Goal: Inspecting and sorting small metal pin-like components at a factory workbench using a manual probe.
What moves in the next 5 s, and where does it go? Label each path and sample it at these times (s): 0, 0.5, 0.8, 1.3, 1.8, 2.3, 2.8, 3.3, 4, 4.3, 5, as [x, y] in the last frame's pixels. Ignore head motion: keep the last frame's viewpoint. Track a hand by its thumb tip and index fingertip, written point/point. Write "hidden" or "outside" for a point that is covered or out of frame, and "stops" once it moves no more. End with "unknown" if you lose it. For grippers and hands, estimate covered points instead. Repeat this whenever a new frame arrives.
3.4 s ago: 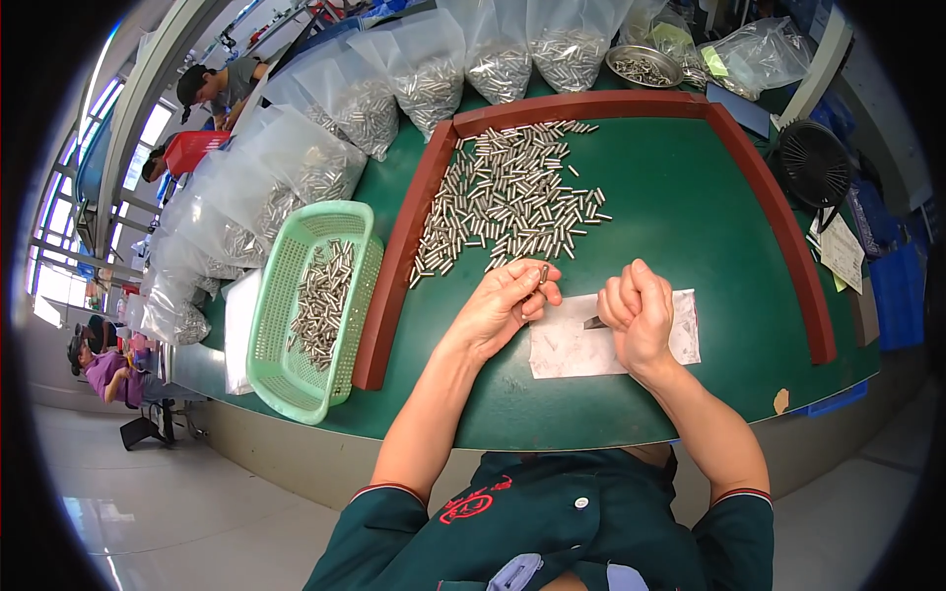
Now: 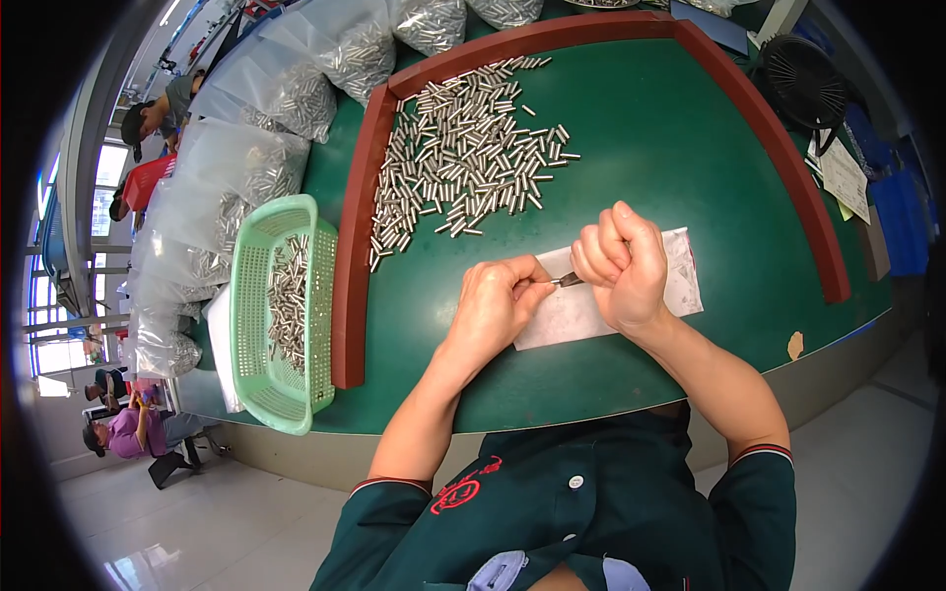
small handful of metal pins: [553, 282] [555, 280] [549, 276] [428, 240] [454, 225] [484, 231] [488, 234] [545, 276] [544, 278] [544, 278] [489, 247]
left hand: [543, 289]/[535, 286] [544, 288]/[535, 286] [536, 277]/[527, 276] [427, 208]/[443, 222] [475, 220]/[472, 221] [471, 226]/[482, 221] [480, 225]/[496, 222] [539, 282]/[528, 274] [532, 284]/[524, 282] [533, 283]/[525, 283] [475, 222]/[491, 232]
right hand: [617, 203]/[625, 263] [589, 210]/[602, 267] [556, 198]/[579, 252] [585, 198]/[602, 254] [593, 184]/[611, 241] unknown

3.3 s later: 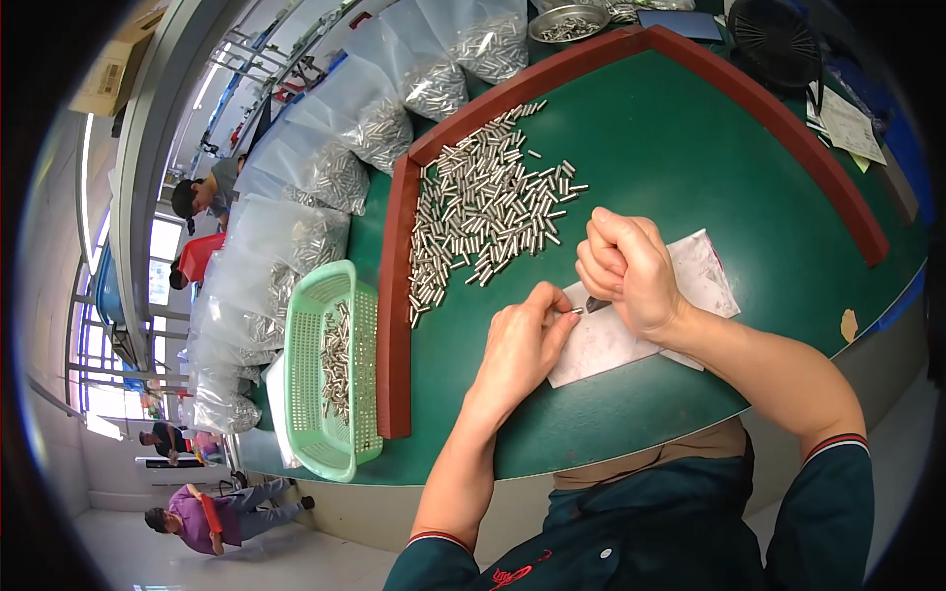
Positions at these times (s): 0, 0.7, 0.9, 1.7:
small handful of metal pins: [575, 310] [576, 313] [576, 312] [513, 288]
left hand: [570, 316]/[559, 311] [565, 320]/[556, 319] [566, 319]/[558, 320] [496, 265]/[514, 273]

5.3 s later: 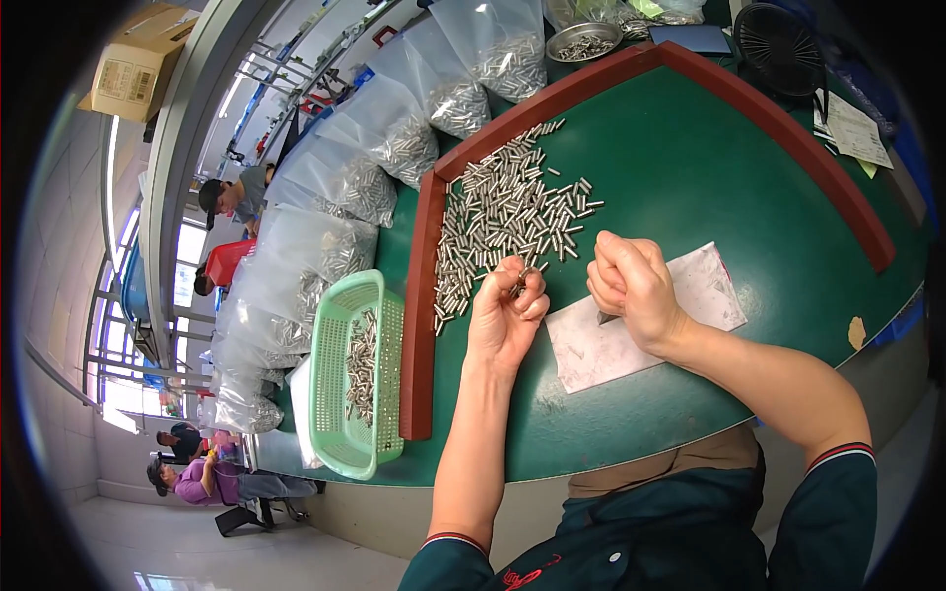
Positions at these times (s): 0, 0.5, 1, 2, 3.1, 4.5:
left hand: [509, 269]/[511, 270] [525, 275]/[531, 263] [499, 270]/[512, 265] [535, 292]/[551, 272] [393, 503]/[393, 505] [478, 260]/[480, 247]

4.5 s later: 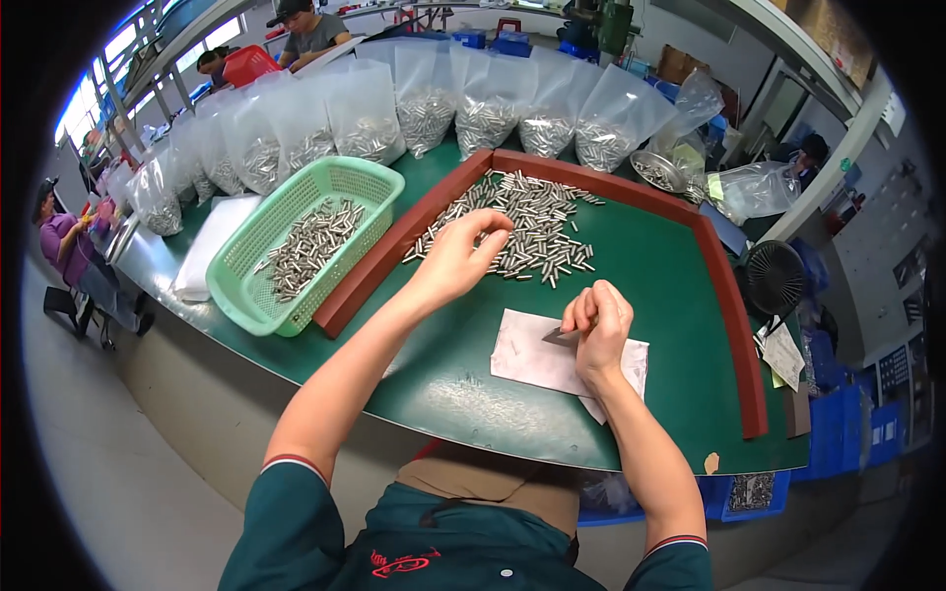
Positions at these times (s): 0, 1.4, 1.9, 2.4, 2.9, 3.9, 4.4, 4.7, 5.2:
metal hand probe tool: [559, 337] [585, 324] [581, 330] [580, 340] [575, 342] [573, 344] [575, 341] [578, 337] [575, 332]
left hand: [498, 237]/[502, 231] [554, 227]/[551, 219] [536, 276]/[540, 240] [568, 252]/[568, 231] [583, 215]/[584, 202] [578, 249]/[588, 247] [572, 254]/[573, 247] [568, 244]/[569, 237] [530, 270]/[536, 266]
right hand: [596, 281]/[588, 316] [558, 295]/[555, 329] [556, 300]/[555, 336] [554, 311]/[555, 343] [544, 311]/[555, 341] [542, 315]/[549, 342] [544, 310]/[554, 340] [545, 309]/[554, 338] [567, 303]/[570, 339]

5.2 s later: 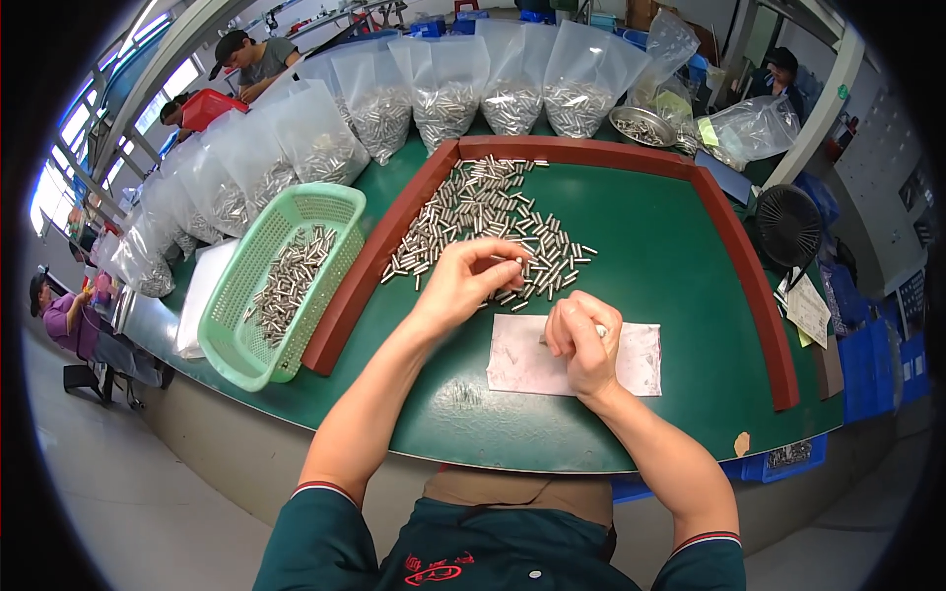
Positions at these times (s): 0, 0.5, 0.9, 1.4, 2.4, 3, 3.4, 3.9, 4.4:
metal hand probe tool: [573, 334] [544, 338] stops
small metal pin: [525, 263] [520, 269] [516, 270] [513, 272] [512, 278] hidden hidden hidden hidden
left hand: [515, 268]/[522, 261] [513, 272]/[528, 266] [510, 267]/[529, 263] [503, 265]/[525, 266] [482, 240]/[531, 266] [340, 210]/[393, 180] [372, 204]/[448, 195] [290, 372]/[328, 398] [310, 527]/[298, 513]
right hand: [559, 303]/[569, 341] [567, 299]/[575, 339] [569, 298]/[577, 338] [572, 292]/[582, 335] [573, 290]/[581, 333] [580, 288]/[590, 329] [585, 283]/[591, 325] [584, 279]/[591, 320] [578, 285]/[587, 325]

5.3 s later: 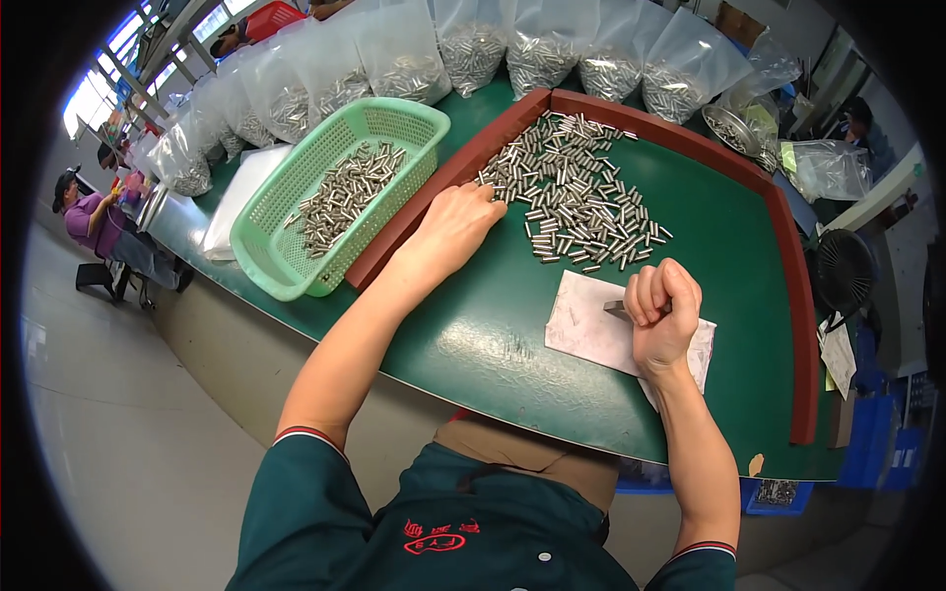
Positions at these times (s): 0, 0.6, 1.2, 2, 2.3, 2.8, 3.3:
metal hand probe tool: [617, 309] [618, 310] [620, 307] [647, 298] [632, 307] stops
small metal pin: hidden [607, 233] [604, 247] [606, 298] [603, 306] stops
left hand: [475, 222]/[484, 218] [599, 233]/[601, 229] [595, 246]/[600, 245] [594, 300]/[596, 293] stops

